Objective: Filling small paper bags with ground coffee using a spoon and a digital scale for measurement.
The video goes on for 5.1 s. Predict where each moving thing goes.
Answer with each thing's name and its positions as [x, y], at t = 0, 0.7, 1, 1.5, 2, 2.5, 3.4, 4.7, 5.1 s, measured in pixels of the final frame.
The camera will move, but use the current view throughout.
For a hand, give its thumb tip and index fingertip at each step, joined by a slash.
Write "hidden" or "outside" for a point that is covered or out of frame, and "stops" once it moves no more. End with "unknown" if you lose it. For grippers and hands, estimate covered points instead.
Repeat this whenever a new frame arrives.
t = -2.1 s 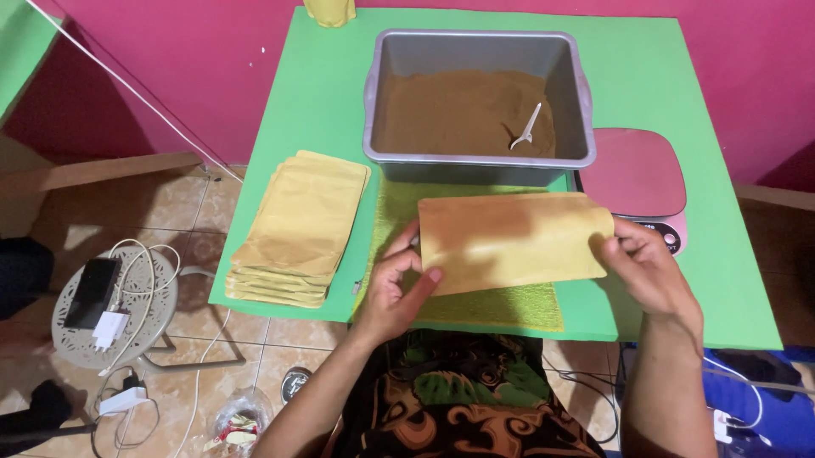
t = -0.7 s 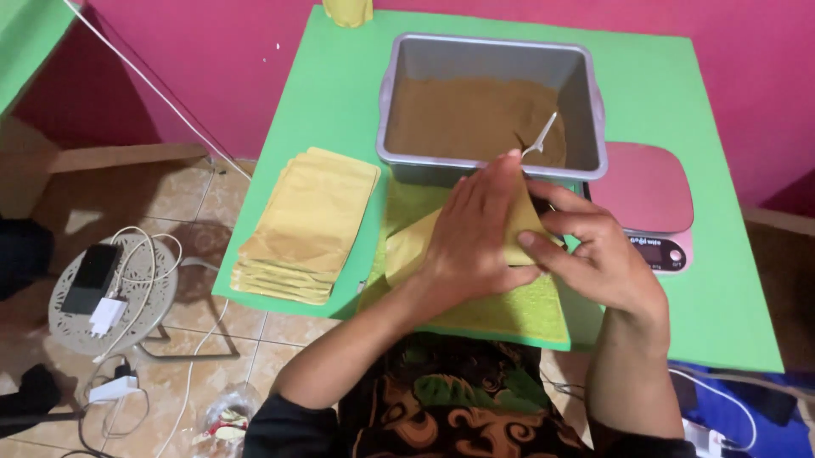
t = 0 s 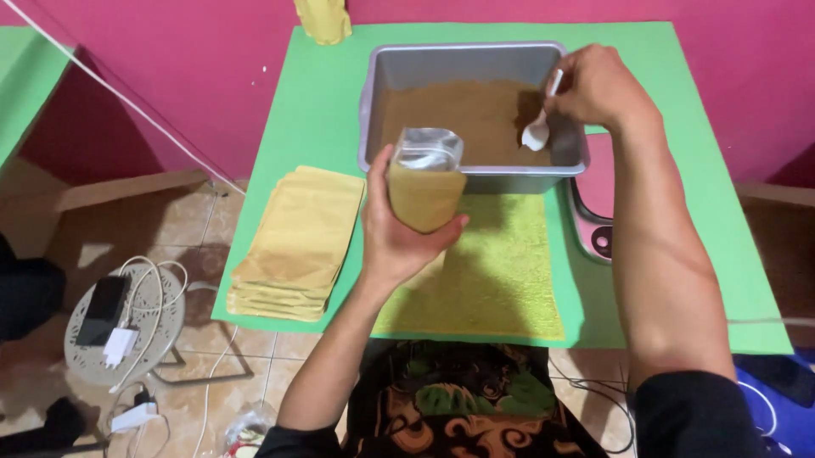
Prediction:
yellow foil-lined paper pouch: [424, 206] [423, 206] [426, 203] [418, 198] [420, 203] [419, 205] [422, 201] [435, 189] [437, 188]
white plastic spoon: [544, 112] [506, 104] [506, 105] [524, 82] [530, 100] [516, 106] [504, 108] [469, 110] [462, 110]
left hand: [464, 219]/[390, 145] [462, 222]/[394, 148] [462, 218]/[400, 142] [457, 213]/[395, 143] [456, 218]/[393, 152] [457, 216]/[394, 151] [457, 211]/[391, 149] [472, 202]/[407, 134] [470, 200]/[408, 132]
right hand: [557, 101]/[547, 96] [528, 91]/[512, 96] [524, 89]/[502, 103] [528, 72]/[533, 70] [528, 104]/[522, 105] [526, 105]/[526, 107] [505, 110]/[483, 96] [481, 103]/[466, 114] [488, 99]/[483, 100]

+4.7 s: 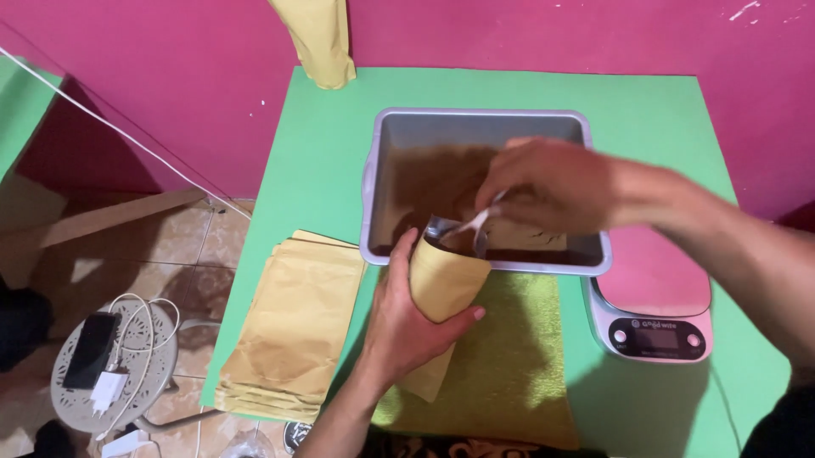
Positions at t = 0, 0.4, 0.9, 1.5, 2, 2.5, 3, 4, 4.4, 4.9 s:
yellow foil-lined paper pouch: [441, 295] [442, 296] [424, 318] [441, 305] [437, 298] stops
white plastic spoon: [481, 218] [473, 217] [501, 190] [478, 177] [511, 185] [517, 184] [519, 162] [542, 148] [484, 213] [507, 196]
left hand: [481, 316]/[412, 226] [479, 316]/[413, 226] [462, 363]/[429, 256] [480, 336]/[431, 230] [476, 322]/[422, 227] [473, 320]/[423, 234] [475, 321]/[424, 230] [473, 317]/[425, 237] [471, 316]/[423, 236] [478, 321]/[420, 225]
right hand: [496, 210]/[477, 218] [504, 206]/[497, 205] [510, 183]/[500, 188] [489, 168]/[485, 176] [512, 186]/[504, 184] [519, 179]/[513, 178] [535, 159]/[521, 155] [569, 137]/[565, 146] [498, 201]/[490, 204] [505, 193]/[498, 194]

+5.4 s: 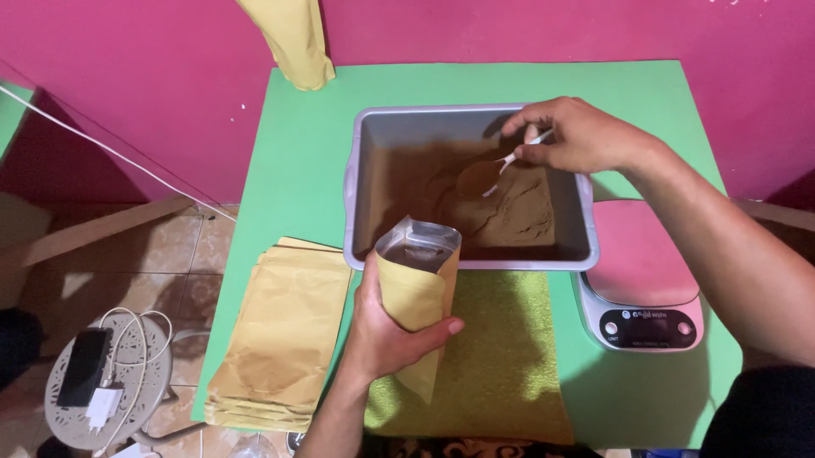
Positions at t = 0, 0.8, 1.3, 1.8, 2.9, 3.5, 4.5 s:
white plastic spoon: [508, 159] [487, 152] [437, 235] [495, 183] [504, 172] [475, 185] [469, 190]
right hand: [516, 155]/[507, 149] [498, 146]/[488, 144] [455, 235]/[449, 234] [507, 178]/[508, 178] [522, 171]/[523, 176] [488, 187]/[490, 183] [483, 199]/[487, 198]

